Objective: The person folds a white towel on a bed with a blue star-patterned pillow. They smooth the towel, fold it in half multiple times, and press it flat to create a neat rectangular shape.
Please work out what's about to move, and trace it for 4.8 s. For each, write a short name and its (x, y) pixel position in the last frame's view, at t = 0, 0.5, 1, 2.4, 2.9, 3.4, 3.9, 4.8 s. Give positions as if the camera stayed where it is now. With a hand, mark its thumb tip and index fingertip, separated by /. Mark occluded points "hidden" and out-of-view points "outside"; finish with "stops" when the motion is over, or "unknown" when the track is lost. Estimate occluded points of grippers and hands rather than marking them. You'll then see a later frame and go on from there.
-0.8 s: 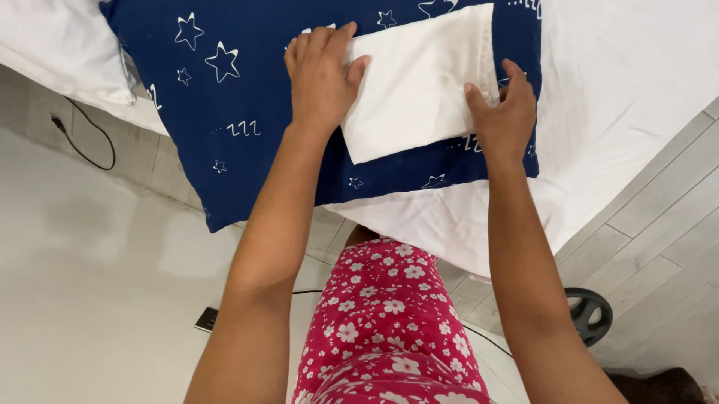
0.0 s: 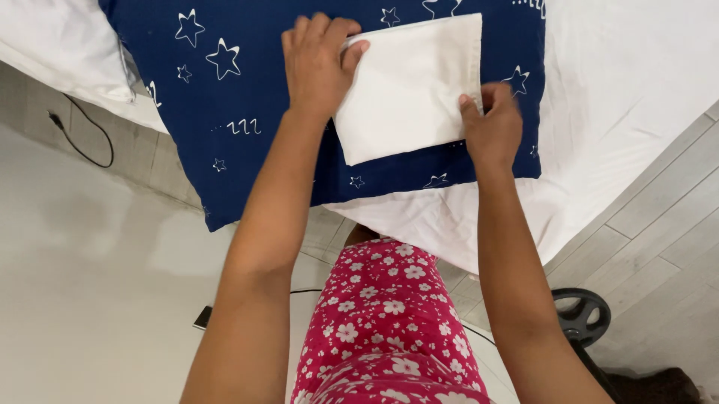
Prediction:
white folded towel: (409, 90) (399, 92) (399, 94) (394, 94) (400, 90) (408, 89) (334, 92) (362, 95)
left hand: (367, 48)/(358, 36) (367, 79)/(349, 40) (378, 93)/(361, 53) (340, 95)/(322, 55) (401, 88)/(391, 47) (365, 109)/(326, 82) (418, 171)/(381, 118) (260, 112)/(232, 87)
right hand: (459, 99)/(475, 98) (408, 86)/(419, 46) (408, 89)/(421, 49) (407, 87)/(419, 47) (413, 84)/(422, 44) (399, 96)/(426, 56) (402, 125)/(387, 112) (396, 115)/(380, 102)

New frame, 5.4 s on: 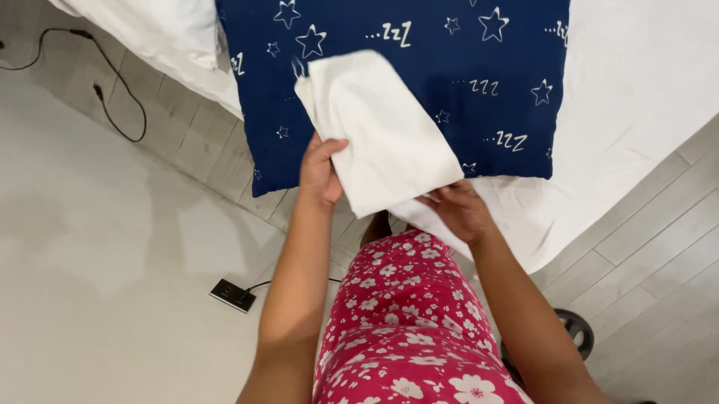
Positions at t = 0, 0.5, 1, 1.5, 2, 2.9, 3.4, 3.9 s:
white folded towel: (377, 132) (354, 103) (354, 103) (500, 107) (606, 154) (614, 146) (647, 150) (647, 150)
blue star-patterned pillow: (395, 62) (399, 69) (512, 94) (581, 111) stops
left hand: (343, 141)/(339, 111) (272, 92)/(246, 93) (352, 62)/(345, 50) (513, 92)/(492, 57) (651, 125)/(621, 106) (583, 114)/(606, 83) (514, 150)/(531, 120) (503, 137)/(511, 105)
right hand: (445, 180)/(435, 160) (531, 98)/(564, 100) (613, 196)/(616, 180) (587, 175)/(601, 165) (657, 185)/(668, 168) (558, 150)/(594, 134) (526, 149)/(562, 125) (527, 147)/(564, 122)

